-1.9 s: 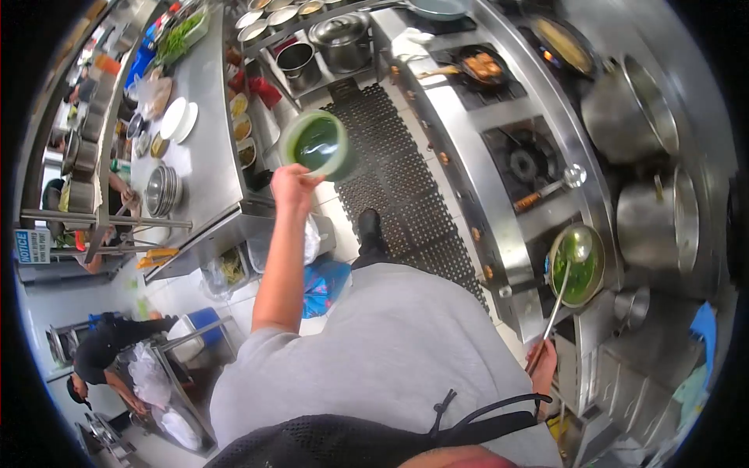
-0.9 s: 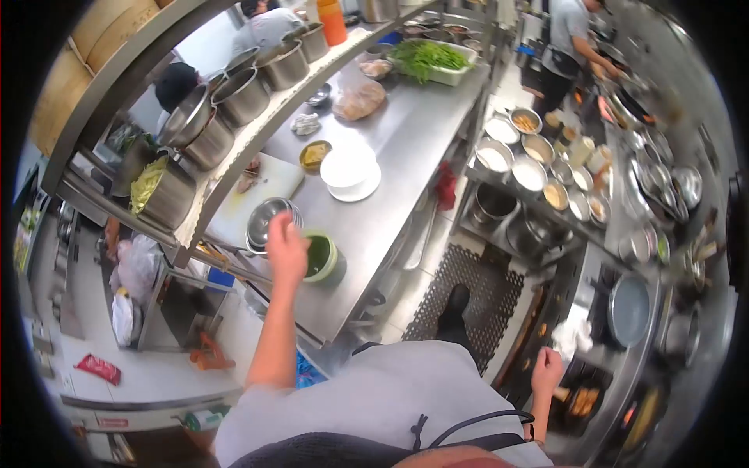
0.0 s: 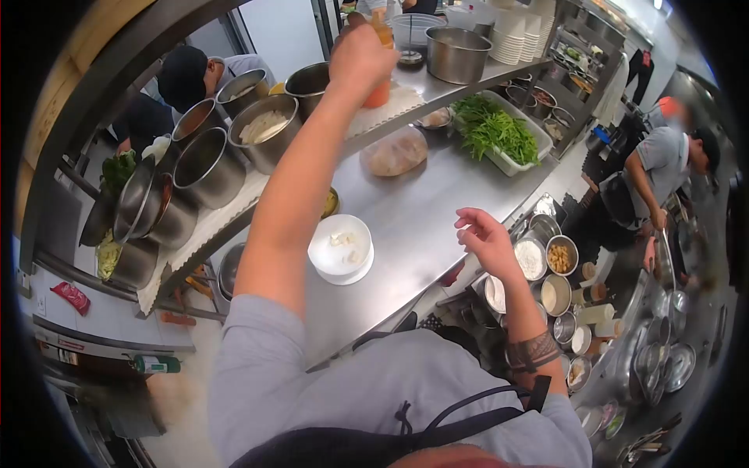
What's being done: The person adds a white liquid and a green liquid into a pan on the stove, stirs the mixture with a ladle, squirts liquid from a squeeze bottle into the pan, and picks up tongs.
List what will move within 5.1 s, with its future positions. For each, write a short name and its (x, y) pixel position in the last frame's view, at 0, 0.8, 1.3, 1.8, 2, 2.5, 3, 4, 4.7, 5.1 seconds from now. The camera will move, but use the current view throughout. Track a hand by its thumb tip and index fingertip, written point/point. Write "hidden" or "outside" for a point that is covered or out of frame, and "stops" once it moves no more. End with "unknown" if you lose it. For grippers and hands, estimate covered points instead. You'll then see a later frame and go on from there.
orange squeeze bottle: (378, 68) (425, 52) stops
clear squeeze bottle of yellow liquid: hidden (374, 59) (439, 81) (462, 426) outside outside outside outside outside outside
left hand: (391, 51)/(365, 37) (381, 27)/(350, 7) (453, 86)/(432, 38) (443, 451)/(480, 420) outside outside outside outside outside outside
right hand: (462, 234)/(459, 214) (486, 204)/(477, 192) (502, 253)/(501, 234) (430, 440)/(473, 431) outside outside outside outside outside outside

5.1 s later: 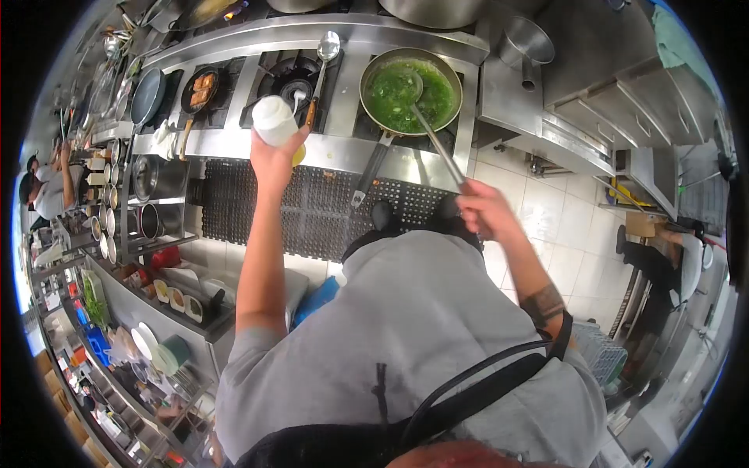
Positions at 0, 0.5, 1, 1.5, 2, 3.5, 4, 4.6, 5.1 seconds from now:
long steel ladle with wooden handle: (433, 138) (463, 144) (479, 96) (489, 81) (487, 73) (436, 122) hidden hidden hidden
clear squeeze bottle of yellow liquid: (280, 129) (329, 81) (351, 89) (339, 85) (352, 78) (235, 240) (196, 297) (98, 338) (89, 366)
left hand: (305, 131)/(277, 119) (332, 95)/(320, 76) (359, 85)/(363, 73) (359, 82)/(356, 73) (371, 74)/(364, 73) (232, 256)/(217, 247) (172, 313)/(176, 301) (91, 334)/(88, 345) (79, 363)/(80, 372)
right hand: (466, 200)/(463, 184) (497, 201)/(489, 180) (532, 163)/(528, 134) (547, 147)/(544, 118) (549, 143)/(543, 114) (438, 167)/(444, 136) (192, 234)/(178, 224) (155, 245)/(154, 243) (134, 235)/(134, 227)

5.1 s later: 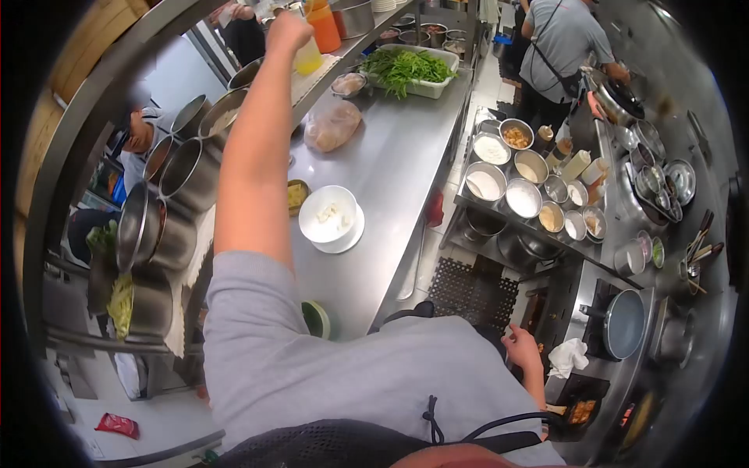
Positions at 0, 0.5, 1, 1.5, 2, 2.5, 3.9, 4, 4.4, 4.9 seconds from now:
left hand: (310, 27)/(290, 20) (398, 120)/(392, 113) (334, 231)/(317, 231) (390, 220)/(371, 222) (430, 308)/(433, 301) (464, 413)/(460, 409) outside outside outside outside
right hand: (504, 339)/(511, 326) (492, 314)/(493, 299) (505, 284)/(504, 270) (504, 321)/(507, 307) (477, 410)/(485, 406) outside outside outside outside outside

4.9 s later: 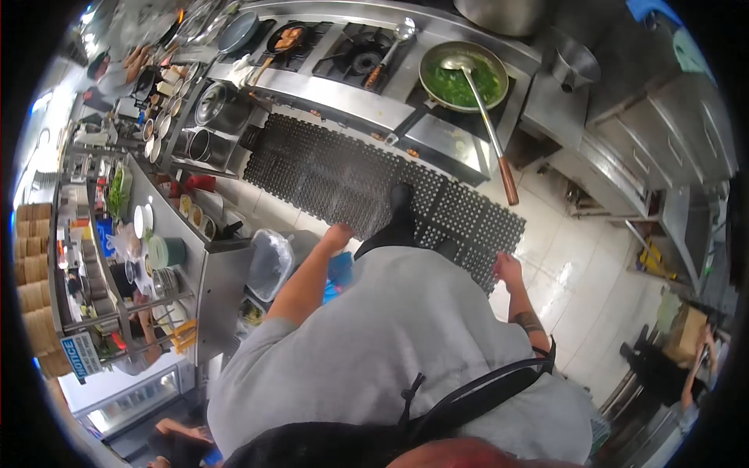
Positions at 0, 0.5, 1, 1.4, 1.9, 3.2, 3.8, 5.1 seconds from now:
metal tongs: hidden hidden hidden hidden hidden hidden (203, 253) (203, 192)
left hand: (352, 232)/(351, 234) (340, 210)/(338, 214) (310, 255)/(309, 257) (260, 238)/(263, 240) (201, 201)/(208, 208) (126, 303)/(126, 306) (192, 252)/(190, 254) (196, 185)/(195, 186)
right hand: (499, 252)/(496, 259) (510, 250)/(505, 255) (382, 196)/(387, 197) (290, 135)/(293, 140) (245, 132)/(249, 132) (332, 154)/(334, 162) (379, 138)/(386, 145) (318, 149)/(326, 155)

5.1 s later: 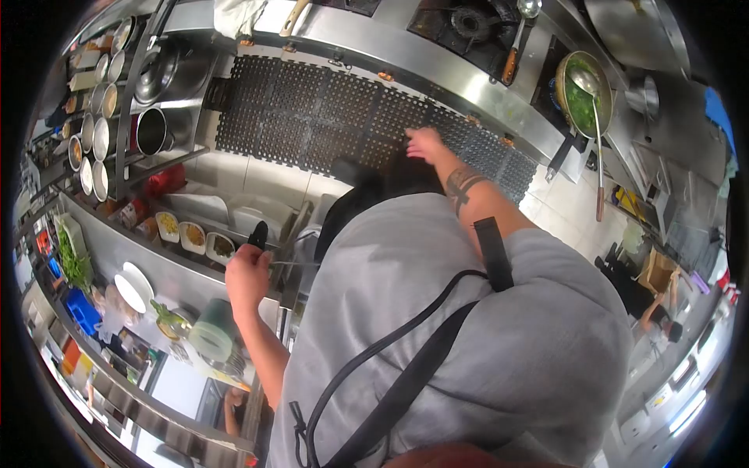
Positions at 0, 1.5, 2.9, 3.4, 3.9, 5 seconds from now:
metal tongs: (287, 263) (172, 163) (305, 166) (369, 321) (240, 418) (244, 396)
left hand: (266, 256)/(259, 256) (195, 247)/(202, 253) (341, 261)/(338, 263) (415, 330)/(411, 325) (433, 357)/(432, 352) (284, 393)/(285, 389)
right hand: (404, 133)/(408, 138) (189, 179)/(196, 165) (333, 176)/(339, 165) (384, 323)/(384, 316) (252, 420)/(246, 418) (237, 391)/(230, 384)

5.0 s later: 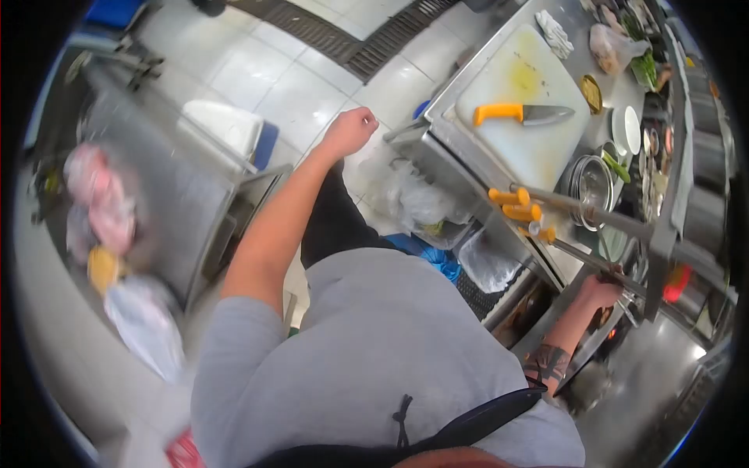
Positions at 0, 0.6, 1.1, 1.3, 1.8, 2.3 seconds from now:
metal tongs: (620, 292) (606, 303) (610, 291) (613, 290) (557, 358) (491, 412)
small white bowl: hidden hidden hidden hidden (428, 40) (341, 181)
left hand: (373, 124)/(371, 125) (481, 44)/(473, 47) (478, 59)/(472, 57) (484, 51)/(479, 50) (426, 32)/(419, 34) (350, 176)/(347, 168)
right hand: (621, 279)/(621, 267) (616, 304)/(613, 296) (617, 294)/(614, 289) (618, 292)/(615, 287) (613, 282)/(608, 282) (487, 413)/(486, 400)

